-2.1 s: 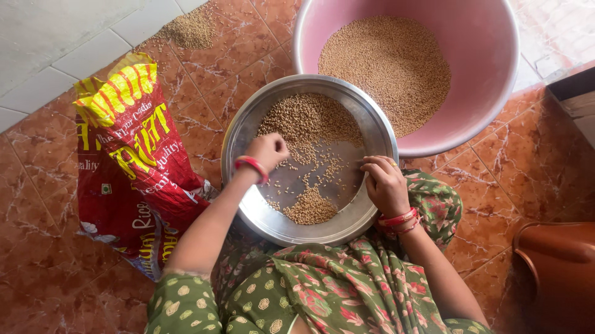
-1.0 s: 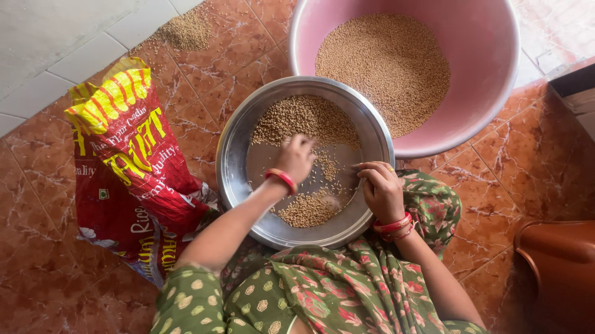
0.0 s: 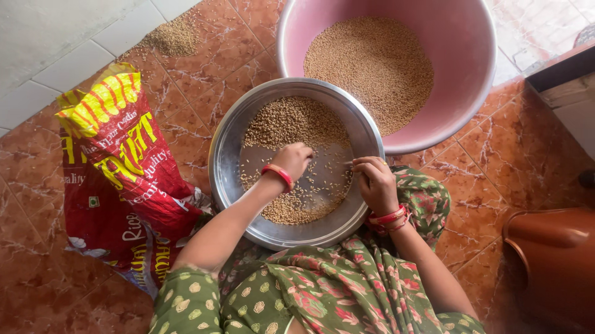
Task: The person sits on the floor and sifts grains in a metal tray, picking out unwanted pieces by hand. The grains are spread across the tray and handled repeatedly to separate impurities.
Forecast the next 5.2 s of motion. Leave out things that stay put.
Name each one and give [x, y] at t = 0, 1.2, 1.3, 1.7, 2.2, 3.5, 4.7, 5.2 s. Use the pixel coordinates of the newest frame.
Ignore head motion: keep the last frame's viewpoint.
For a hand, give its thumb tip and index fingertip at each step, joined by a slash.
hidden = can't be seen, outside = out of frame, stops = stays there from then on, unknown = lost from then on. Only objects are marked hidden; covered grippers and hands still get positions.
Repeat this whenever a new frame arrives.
left hand: [310, 157]/[311, 155] [323, 154]/[321, 154] [323, 153]/[320, 151] [327, 152]/[326, 152] [240, 117]/[238, 99] [312, 160]/[310, 158] [310, 150]/[311, 151] [323, 163]/[319, 161]

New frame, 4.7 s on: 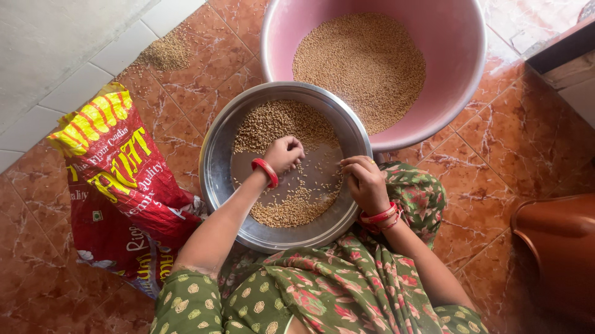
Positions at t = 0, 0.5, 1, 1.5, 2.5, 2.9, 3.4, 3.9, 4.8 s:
left hand: [301, 153]/[303, 153] [315, 165]/[311, 162] [326, 169]/[323, 164] [327, 190]/[326, 186] [292, 185]/[289, 183] [265, 168]/[264, 167] [270, 165]/[270, 165] [226, 139]/[232, 140] [272, 161]/[269, 151]

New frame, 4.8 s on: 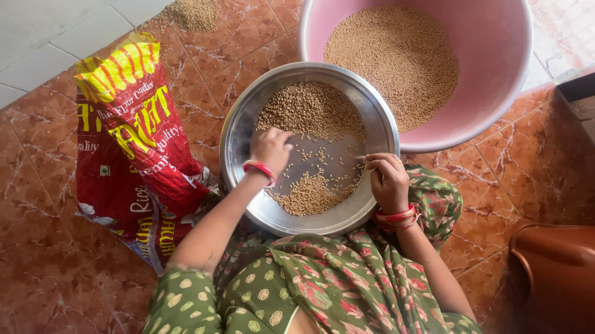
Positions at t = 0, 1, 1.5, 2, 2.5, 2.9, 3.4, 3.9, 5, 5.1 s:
left hand: [292, 144]/[290, 133] [281, 157]/[290, 155] [260, 156]/[270, 149] [265, 163]/[264, 157] [275, 148]/[278, 138] [312, 167]/[322, 163] [355, 152]/[354, 151] [269, 160]/[274, 149] [305, 79]/[294, 91] [302, 101]/[291, 108]

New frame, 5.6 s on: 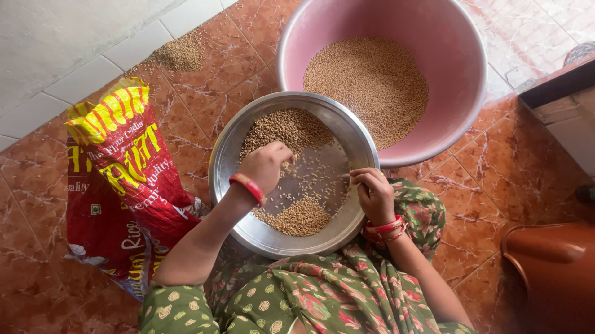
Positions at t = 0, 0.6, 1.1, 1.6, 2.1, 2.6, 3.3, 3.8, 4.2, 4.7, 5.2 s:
round steel tray: [295, 174] [303, 169] [308, 173] [310, 175] [305, 195] [301, 192] [300, 190] [297, 183] stops
left hand: [283, 154]/[290, 160] [235, 172]/[213, 147] [227, 174]/[215, 148] [219, 173]/[210, 146] [220, 191]/[212, 165] [229, 191]/[217, 165] [238, 191]/[224, 165] [287, 193]/[286, 194] [287, 183]/[284, 182] [294, 180]/[295, 179] [297, 174]/[295, 173]
right hand: [362, 181]/[357, 180] [379, 170]/[391, 151] [384, 177]/[387, 157] [400, 163]/[396, 142] [389, 184]/[387, 164] [374, 198]/[383, 179] [378, 203]/[388, 181] [307, 191]/[310, 190] [308, 189]/[311, 189] [330, 171]/[332, 168] [320, 186]/[319, 187]

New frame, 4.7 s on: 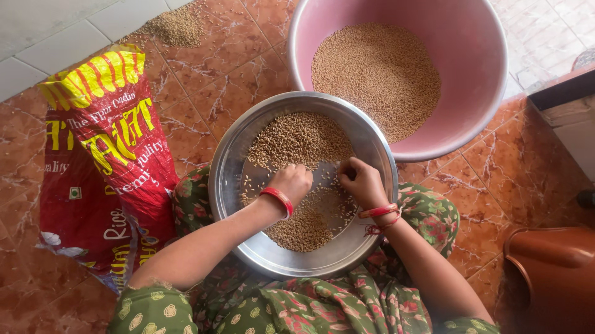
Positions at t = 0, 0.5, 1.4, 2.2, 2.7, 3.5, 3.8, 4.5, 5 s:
left hand: [301, 180]/[302, 180] [305, 174]/[302, 173] [313, 175]/[311, 173] [315, 168]/[311, 166] [287, 166]/[288, 165] [290, 160]/[290, 162] [292, 173]/[293, 172] [274, 176]/[273, 176] [292, 179]/[289, 177]
right hand: [341, 175]/[342, 172] [328, 189]/[327, 190] [333, 185]/[331, 185] [327, 212]/[331, 208] [340, 176]/[340, 172] [342, 171]/[340, 172] [336, 178]/[333, 176] [312, 183]/[311, 181] [329, 179]/[330, 176]

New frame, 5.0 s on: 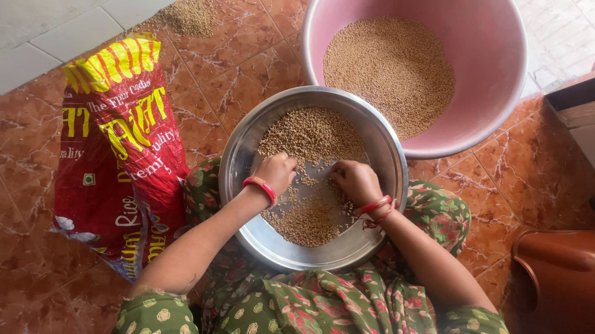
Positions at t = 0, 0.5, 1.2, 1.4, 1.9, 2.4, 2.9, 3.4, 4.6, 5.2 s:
left hand: [295, 173]/[292, 171] [280, 155]/[281, 155] [286, 183]/[284, 180] [273, 169]/[270, 170] [262, 166]/[258, 166] [267, 161]/[263, 161] [276, 183]/[273, 179] [261, 150]/[262, 150] [256, 162]/[255, 166] [261, 150]/[257, 151]
right hand: [332, 173]/[334, 170] [312, 177]/[313, 175] [322, 178]/[317, 176] [299, 195]/[298, 191] [293, 189]/[298, 189] [296, 188]/[296, 184] [308, 176]/[304, 175] [286, 197]/[284, 196] [276, 198]/[281, 195] [266, 187]/[262, 184]

